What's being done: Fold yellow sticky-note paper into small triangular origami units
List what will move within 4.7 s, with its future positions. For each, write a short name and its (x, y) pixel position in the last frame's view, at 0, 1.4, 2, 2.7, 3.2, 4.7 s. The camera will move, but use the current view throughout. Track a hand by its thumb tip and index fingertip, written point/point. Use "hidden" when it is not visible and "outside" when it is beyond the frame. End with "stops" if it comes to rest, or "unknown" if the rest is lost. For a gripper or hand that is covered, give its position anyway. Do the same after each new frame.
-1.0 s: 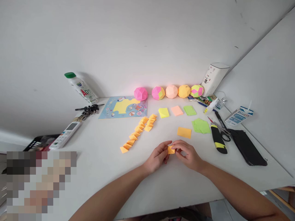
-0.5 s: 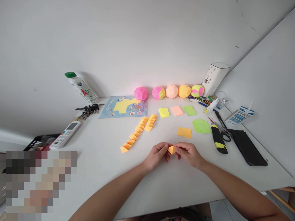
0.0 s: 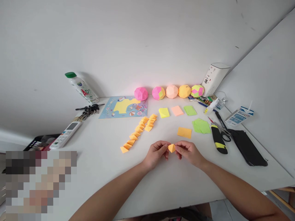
folded yellow-orange origami unit: (171, 148) (146, 130) stops
yellow-orange sticky-note sheet: (185, 132) (185, 132) (185, 132) (185, 132) (182, 131) (169, 145)
left hand: (168, 144)/(170, 146) (182, 176)/(182, 153) (182, 176)/(182, 153) (181, 176)/(181, 154) (180, 176)/(182, 155) (167, 142)/(167, 152)
right hand: (176, 147)/(174, 149) (150, 130)/(150, 131) (150, 129)/(150, 130) (159, 124)/(160, 125) (183, 134)/(181, 131) (179, 147)/(172, 138)

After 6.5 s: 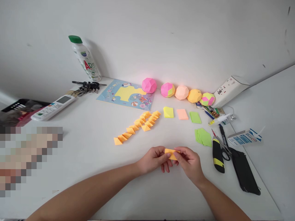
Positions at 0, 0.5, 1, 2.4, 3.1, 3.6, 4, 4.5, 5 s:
left hand: (171, 153)/(171, 160) (171, 153)/(169, 161) (170, 152)/(168, 158) (171, 152)/(166, 159) (173, 160)/(170, 165) stops
right hand: (175, 153)/(174, 151) (175, 153)/(174, 150) (174, 152)/(173, 156) (174, 152)/(174, 156) (174, 153)/(173, 158) (171, 158)/(171, 158) (172, 161)/(172, 161) (177, 160)/(177, 160) (172, 161)/(169, 159)

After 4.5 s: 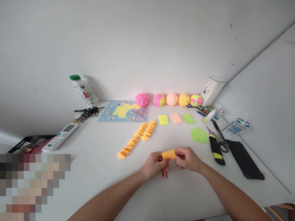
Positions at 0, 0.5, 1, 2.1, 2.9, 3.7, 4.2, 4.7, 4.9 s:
yellow-orange sticky-note sheet: (169, 155) (169, 156) (174, 151) (171, 153) (171, 155) (167, 154) (167, 154) (169, 152) (170, 152)
left hand: (172, 158)/(168, 162) (172, 160)/(169, 164) (169, 157)/(167, 158) (170, 156)/(166, 157) (168, 155)/(170, 153) (167, 151)/(168, 156) (166, 150)/(168, 155) (170, 157)/(171, 156) (170, 158)/(171, 159)
right hand: (177, 161)/(177, 160) (172, 162)/(170, 161) (176, 157)/(176, 158) (174, 155)/(171, 151) (175, 157)/(170, 152) (173, 160)/(169, 161) (173, 160)/(171, 163) (173, 155)/(174, 160) (173, 155)/(174, 159)

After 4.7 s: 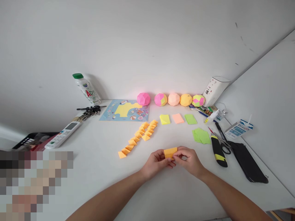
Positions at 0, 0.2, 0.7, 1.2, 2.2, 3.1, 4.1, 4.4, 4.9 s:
left hand: (171, 158)/(173, 156) (172, 158)/(172, 160) (172, 157)/(172, 162) (170, 155)/(170, 159) (172, 157)/(171, 162) (173, 158)/(168, 163) (169, 153)/(167, 156) (171, 157)/(168, 160) (167, 151)/(165, 156)
right hand: (174, 156)/(175, 160) (175, 156)/(176, 160) (175, 156)/(176, 160) (173, 156)/(172, 151) (173, 154)/(176, 162) (177, 158)/(179, 159) (173, 156)/(174, 161) (173, 156)/(175, 158) (173, 159)/(179, 165)

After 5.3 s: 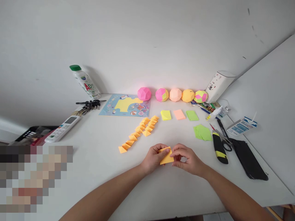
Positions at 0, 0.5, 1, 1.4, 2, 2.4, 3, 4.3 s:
left hand: (169, 148)/(169, 152) (169, 149)/(168, 144) (169, 149)/(171, 151) (170, 150)/(170, 155) (172, 153)/(171, 152) (172, 155)/(173, 153) (172, 154)/(173, 157) (171, 152)/(172, 159)
right hand: (173, 164)/(172, 158) (174, 159)/(173, 161) (174, 155)/(176, 160) (173, 159)/(174, 159) (172, 160)/(171, 162) (173, 156)/(173, 160) stops

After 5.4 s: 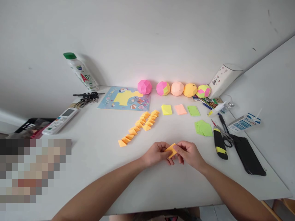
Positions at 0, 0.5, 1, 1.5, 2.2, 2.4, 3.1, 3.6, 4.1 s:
left hand: (175, 153)/(174, 154) (175, 153)/(174, 156) (176, 156)/(172, 157) (175, 155)/(171, 160) (174, 156)/(170, 162) (174, 158)/(170, 162) (174, 156)/(169, 159) (171, 152)/(166, 155) (171, 145)/(169, 152)
right hand: (174, 146)/(177, 153) (174, 147)/(177, 154) (174, 148)/(178, 155) (176, 148)/(177, 155) (174, 154)/(174, 156) (175, 156)/(173, 156) (175, 152)/(174, 144) (178, 147)/(178, 140) (174, 154)/(171, 152)

